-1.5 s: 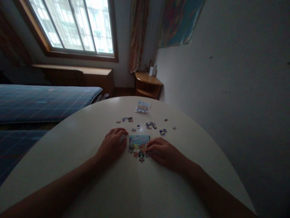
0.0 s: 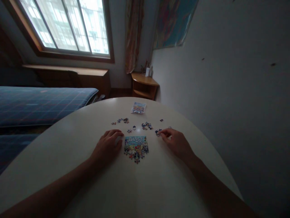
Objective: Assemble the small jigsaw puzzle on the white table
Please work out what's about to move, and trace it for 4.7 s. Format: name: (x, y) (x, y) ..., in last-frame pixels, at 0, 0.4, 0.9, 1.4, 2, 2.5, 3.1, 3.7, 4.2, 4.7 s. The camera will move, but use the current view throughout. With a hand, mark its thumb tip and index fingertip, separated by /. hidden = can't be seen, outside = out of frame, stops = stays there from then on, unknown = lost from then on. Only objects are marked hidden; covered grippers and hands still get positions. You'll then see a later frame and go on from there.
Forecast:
small dark multicolored puzzle piece: hidden hidden hidden hidden hidden hidden (149, 129) (153, 150) (149, 150) (138, 147)
left hand: (119, 140)/(123, 136) (120, 140)/(123, 136) (120, 139)/(123, 136) (124, 140)/(124, 137) (131, 153)/(134, 143) (123, 148)/(134, 143) (123, 147)/(134, 143) (124, 150)/(134, 143) (129, 150)/(136, 143) (135, 149)/(136, 149)
right hand: (161, 134)/(159, 133) (162, 134)/(160, 134) (161, 135)/(158, 135) (152, 143)/(150, 141) (148, 152)/(144, 143) (148, 140)/(145, 129) (152, 141)/(146, 134) (155, 150)/(153, 150) (152, 153)/(149, 151) (140, 145)/(141, 148)

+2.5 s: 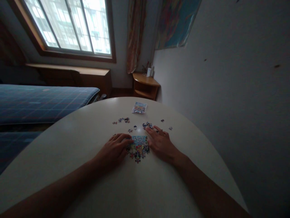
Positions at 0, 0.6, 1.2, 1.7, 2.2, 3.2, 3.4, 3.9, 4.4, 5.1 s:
small dark multicolored puzzle piece: hidden (150, 129) (154, 150) (149, 150) (139, 147) (136, 151) hidden hidden hidden hidden
left hand: (124, 148)/(135, 143) (123, 147)/(134, 143) (125, 149)/(135, 143) (129, 150)/(136, 142) (135, 149)/(137, 148) (134, 151)/(136, 153) (129, 147)/(133, 145) (132, 148)/(134, 141) (109, 146)/(108, 145) (116, 170)/(121, 157)
right hand: (149, 140)/(145, 129) (153, 141)/(147, 134) (156, 151)/(153, 150) (152, 153)/(149, 151) (140, 145)/(141, 148) (142, 157)/(137, 151) (141, 157)/(137, 151) (138, 164)/(133, 150) (141, 159)/(135, 147) (143, 159)/(136, 147)

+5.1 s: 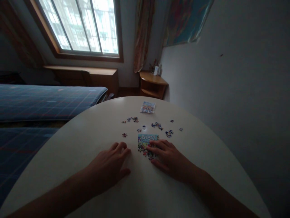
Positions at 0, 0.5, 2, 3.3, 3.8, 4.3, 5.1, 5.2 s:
left hand: (126, 169)/(131, 156) (129, 167)/(129, 155) (119, 133)/(120, 130) stops
right hand: (153, 160)/(145, 148) (153, 160)/(145, 148) (181, 134)/(177, 132) (176, 135)/(175, 135) (176, 135)/(175, 135) (176, 136)/(175, 135) (180, 136)/(177, 134) (181, 136)/(179, 134)

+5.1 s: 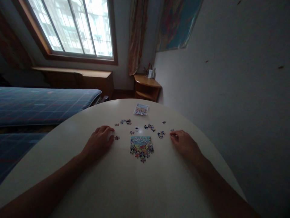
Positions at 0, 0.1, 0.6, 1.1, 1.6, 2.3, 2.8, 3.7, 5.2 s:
small multicolored puzzle edge piece: hidden hidden hidden hidden hidden hidden (154, 125) (154, 126) (133, 147)
left hand: (112, 136)/(114, 132) (112, 136)/(114, 132) (112, 136)/(114, 132) (112, 136)/(114, 132) (112, 136)/(114, 132) (112, 135)/(114, 132) (112, 136)/(114, 132) (112, 135)/(114, 132) (132, 149)/(135, 148)
right hand: (172, 137)/(170, 135) (173, 136)/(171, 135) (163, 132)/(158, 127) (157, 129)/(153, 125) (157, 129)/(153, 125) (156, 127)/(152, 125) (155, 127)/(154, 127) (154, 128)/(154, 128) (135, 149)/(135, 146)

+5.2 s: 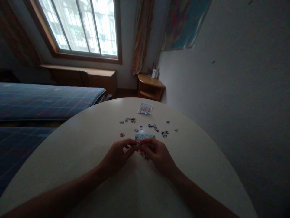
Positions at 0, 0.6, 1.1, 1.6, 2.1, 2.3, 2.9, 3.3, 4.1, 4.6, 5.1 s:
small multicolored puzzle edge piece: (138, 144) (138, 148) (137, 151) (137, 151) hidden hidden hidden hidden hidden hidden hidden
left hand: (137, 146)/(140, 146) (134, 149)/(137, 149) (134, 153)/(137, 152) (132, 152)/(136, 149) (133, 148)/(135, 142) (133, 148)/(134, 141) (118, 141)/(122, 136) (121, 133)/(125, 134) (133, 148)/(133, 150) stops
right hand: (140, 146)/(140, 143) (146, 150)/(143, 146) (144, 158)/(140, 150) (144, 159)/(138, 154) (145, 159)/(138, 153) (146, 157)/(138, 152) stops

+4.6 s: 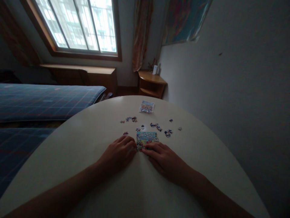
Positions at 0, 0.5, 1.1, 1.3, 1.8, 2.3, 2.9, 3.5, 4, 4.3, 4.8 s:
small blue and white puzzle piece: (138, 130) (138, 130) (138, 130) (138, 130) (138, 130) (138, 130) (138, 130) (139, 130) (141, 148) (142, 161) (142, 159)
left hand: (135, 149)/(137, 149) (134, 149)/(136, 149) (134, 148)/(136, 149) (134, 148)/(136, 149) (133, 148)/(136, 149) (134, 148)/(136, 149) (130, 147)/(139, 130) (131, 147)/(140, 132) (130, 152)/(135, 152) (133, 153)/(140, 155) (136, 155)/(142, 150)

